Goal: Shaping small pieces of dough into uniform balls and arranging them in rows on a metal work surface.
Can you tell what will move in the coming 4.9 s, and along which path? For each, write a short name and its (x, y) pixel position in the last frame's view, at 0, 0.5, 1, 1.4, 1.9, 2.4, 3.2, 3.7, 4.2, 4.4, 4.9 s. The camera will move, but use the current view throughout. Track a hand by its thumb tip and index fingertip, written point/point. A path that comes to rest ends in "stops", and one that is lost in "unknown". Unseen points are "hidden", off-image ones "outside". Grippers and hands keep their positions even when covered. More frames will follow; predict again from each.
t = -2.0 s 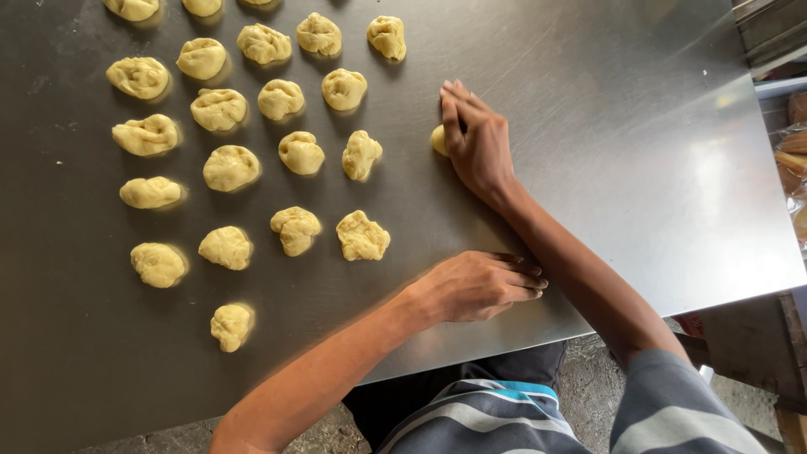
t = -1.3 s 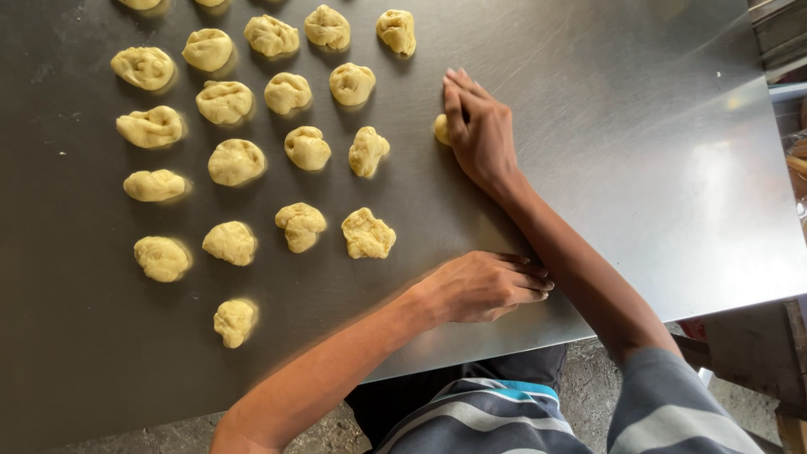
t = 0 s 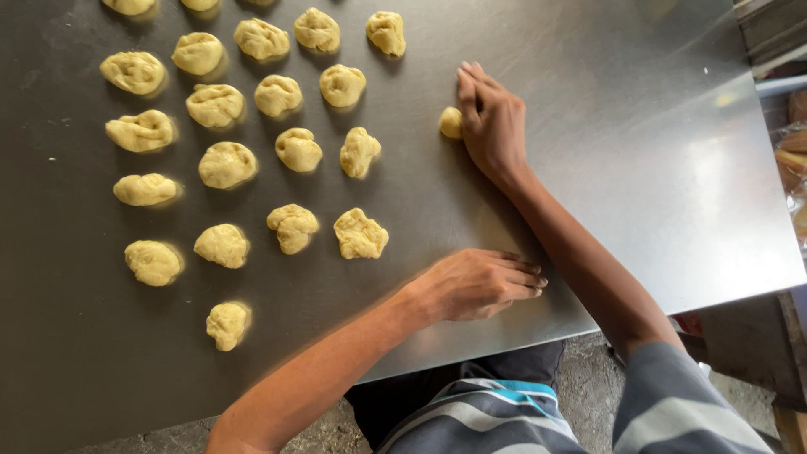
small yellow dough piece: (453, 122) (442, 145) (438, 131) (434, 121) (446, 131) (426, 144) (444, 122) (452, 137) (447, 130) (444, 127) (436, 148)
right hand: (462, 81)/(455, 70) (439, 132)/(431, 119) (389, 130)/(379, 116) (430, 74)/(421, 64) (446, 98)/(438, 84) (425, 128)/(416, 115) (446, 76)/(437, 67) (457, 103)/(451, 91) (423, 144)/(417, 125) (451, 87)/(440, 102) (436, 130)/(428, 119)

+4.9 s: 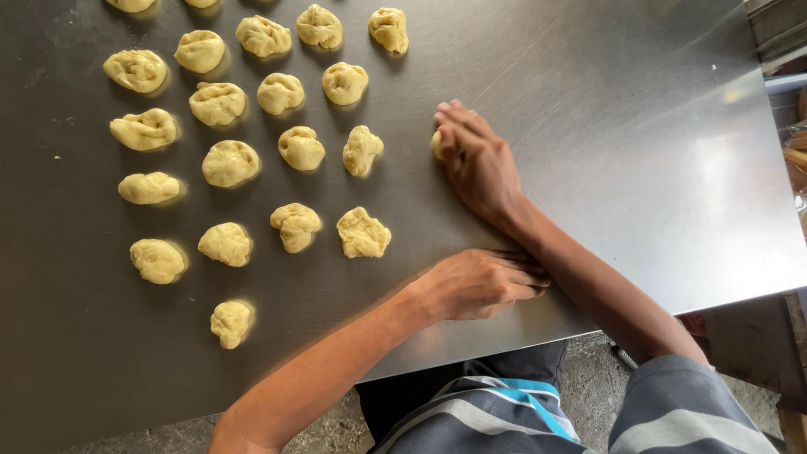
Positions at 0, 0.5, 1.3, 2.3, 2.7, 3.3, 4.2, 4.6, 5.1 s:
small yellow dough piece: (441, 145) (444, 140) (448, 133) (446, 128) (446, 125) (434, 132) (440, 137) (442, 139) hidden
right hand: (441, 127)/(433, 116) (407, 135)/(398, 115) (450, 107)/(443, 95) (389, 102)/(386, 80) (455, 88)/(446, 76) (435, 110)/(430, 92) (407, 72)/(401, 63) (441, 119)/(435, 107) (415, 134)/(406, 120)

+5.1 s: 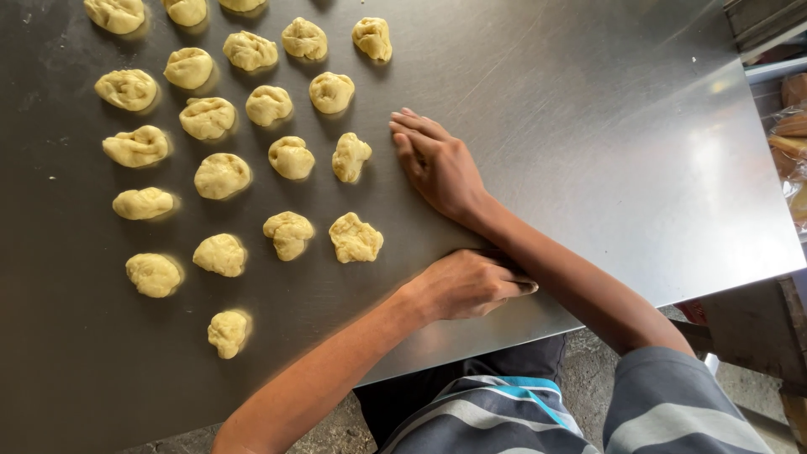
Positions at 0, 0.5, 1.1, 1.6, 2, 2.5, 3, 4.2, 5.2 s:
small yellow dough piece: hidden hidden (439, 178) (447, 180) (450, 176) (452, 176) (454, 176) (459, 121) hidden
right hand: (399, 139)/(390, 126) (379, 104)/(370, 92) (423, 191)/(425, 175) (442, 187)/(428, 170) (443, 192)/(428, 164) (455, 195)/(436, 178) (452, 192)/(431, 175) (456, 116)/(444, 107) unknown

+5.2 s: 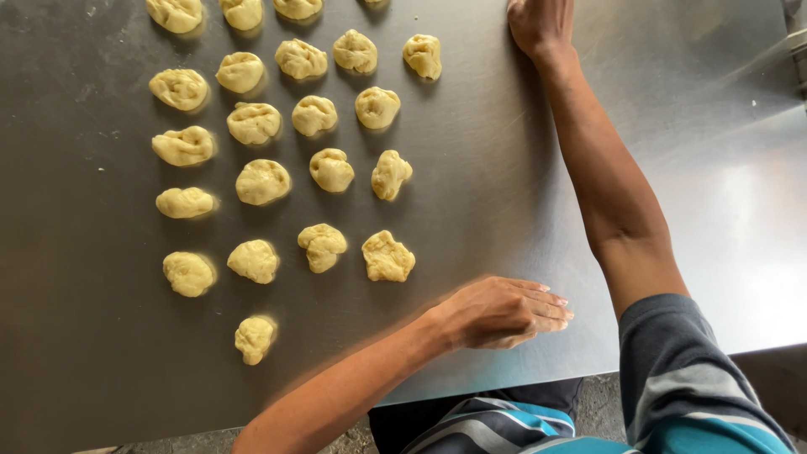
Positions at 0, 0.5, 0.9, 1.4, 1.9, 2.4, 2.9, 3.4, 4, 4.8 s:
small yellow dough piece: (422, 55) (422, 55) (422, 55) (418, 61) (434, 68) (459, 104) (458, 106) (458, 108) (467, 159) (467, 165)

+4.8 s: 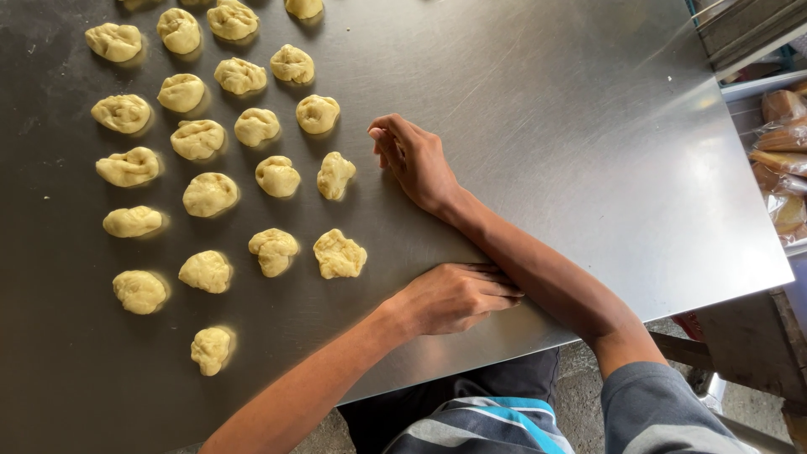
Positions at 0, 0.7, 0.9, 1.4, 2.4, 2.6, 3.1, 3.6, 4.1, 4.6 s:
small yellow dough piece: (399, 153) (400, 158) (402, 156) (412, 149) hidden hidden (429, 165) (385, 153) (434, 167) hidden
right hand: (375, 134)/(371, 136) (377, 136)/(374, 127) (367, 145)/(369, 121) (383, 130)/(375, 127) (366, 95)/(364, 77) (367, 131)/(360, 113) (416, 158)/(421, 156) (356, 135)/(349, 138) (427, 146)/(433, 151) (373, 127)/(361, 115)

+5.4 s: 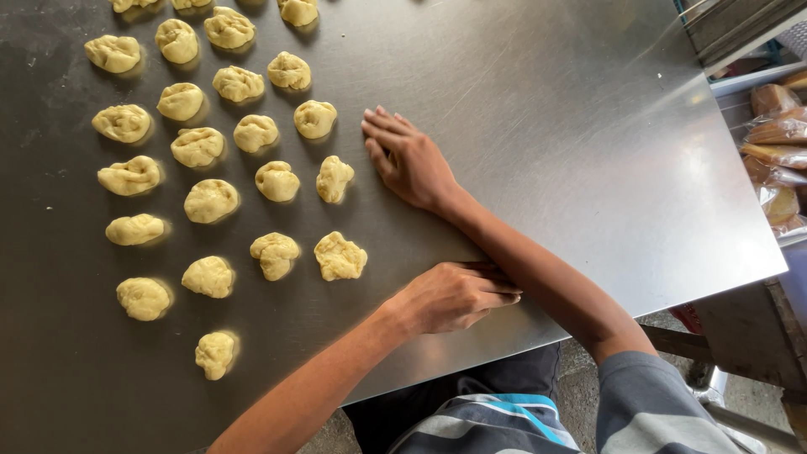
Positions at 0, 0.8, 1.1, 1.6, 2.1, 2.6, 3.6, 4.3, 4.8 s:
small yellow dough piece: hidden hidden hidden hidden hidden (417, 148) (409, 155) (426, 180) hidden
right hand: (370, 141)/(360, 121) (383, 107)/(376, 96) (393, 162)/(388, 143) (397, 107)/(392, 96) (392, 169)/(379, 150) (409, 103)/(401, 103) (402, 104)/(393, 99) (426, 158)/(417, 151) (360, 147)/(348, 139)

